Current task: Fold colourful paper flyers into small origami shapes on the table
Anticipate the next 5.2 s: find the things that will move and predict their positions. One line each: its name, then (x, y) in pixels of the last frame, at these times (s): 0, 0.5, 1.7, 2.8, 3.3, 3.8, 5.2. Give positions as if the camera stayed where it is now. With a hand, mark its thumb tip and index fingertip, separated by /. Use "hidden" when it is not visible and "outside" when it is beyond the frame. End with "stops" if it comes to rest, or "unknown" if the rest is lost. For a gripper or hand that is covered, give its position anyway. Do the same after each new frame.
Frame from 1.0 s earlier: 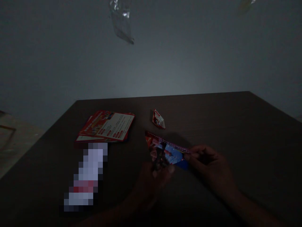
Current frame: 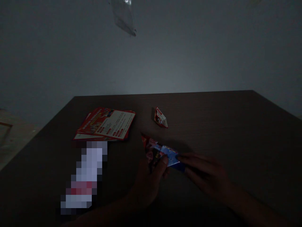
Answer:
partly folded colourful flyer: (164, 154) (166, 154) (169, 159) (170, 159) (173, 160) (178, 164) (178, 146)
left hand: (168, 156)/(165, 162) (170, 160)/(170, 169) (179, 169)/(177, 169) (156, 152)/(165, 160) (160, 150)/(162, 166) (163, 154)/(167, 155) (161, 150)/(162, 151)
right hand: (185, 170)/(176, 160) (183, 165)/(182, 161) (182, 169)/(184, 178) (189, 156)/(189, 168) (189, 156)/(185, 149) (194, 164)/(192, 157) (193, 151)/(191, 156)

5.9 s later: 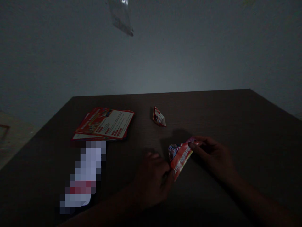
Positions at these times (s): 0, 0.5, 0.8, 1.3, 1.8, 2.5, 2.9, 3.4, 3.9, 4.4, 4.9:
partly folded colourful flyer: (180, 156) (178, 166) (173, 159) (169, 158) (169, 157) (166, 152) (174, 141) (162, 153) (162, 155) (162, 149) (170, 149)
left hand: (175, 174)/(172, 178) (175, 180)/(183, 174) (170, 174)/(179, 163) (169, 171)/(176, 162) (168, 169)/(175, 164) (168, 165)/(174, 156) (169, 172)/(166, 181) (168, 164)/(167, 165) (173, 167)/(170, 166) (174, 166)/(167, 171) (179, 170)/(181, 187)
right hand: (191, 144)/(190, 140) (181, 151)/(180, 140) (181, 160)/(178, 153) (187, 175)/(181, 167) (190, 174)/(180, 173) (180, 168)/(177, 165) (188, 160)/(188, 158) (181, 170)/(180, 168) (183, 164)/(185, 156) (180, 163)/(189, 182) (180, 178)/(186, 198)

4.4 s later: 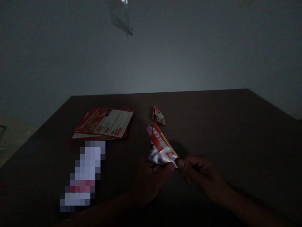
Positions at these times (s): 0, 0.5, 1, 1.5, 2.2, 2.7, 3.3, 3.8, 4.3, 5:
partly folded colourful flyer: (162, 148) (170, 148) (170, 149) (172, 150) (180, 161) (177, 155) (179, 152) (176, 152) stops
left hand: (173, 165)/(166, 170) (179, 169)/(180, 186) (179, 171)/(181, 185) (179, 172)/(180, 185) (174, 166)/(166, 183) (167, 157)/(164, 171) (165, 154)/(165, 165) (165, 154)/(165, 166) (164, 153)/(164, 165) (163, 151)/(167, 156)
right hand: (179, 162)/(188, 181) (179, 176)/(185, 196) (180, 177)/(185, 194) (180, 181)/(185, 196) (191, 151)/(191, 149) (202, 143)/(193, 152) (198, 148)/(194, 156) (190, 151)/(189, 158) (191, 155)/(188, 156) (190, 152)/(186, 152)

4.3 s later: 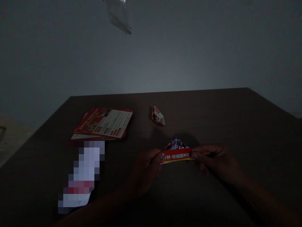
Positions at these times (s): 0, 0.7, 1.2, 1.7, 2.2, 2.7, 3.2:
partly folded colourful flyer: (176, 152) (176, 151) (178, 153) (176, 168) (172, 166) (171, 162) (167, 156)
left hand: (164, 154)/(164, 165) (162, 152)/(167, 157) (167, 159)/(164, 170) (177, 178)/(183, 172) (172, 176)/(182, 178) (173, 175)/(182, 176) (170, 166)/(175, 162)
right hand: (191, 155)/(188, 156) (190, 152)/(186, 152) (191, 152)/(189, 153) (189, 178)/(185, 177) (200, 187)/(184, 177) (203, 183)/(186, 176) (200, 182)/(185, 174)

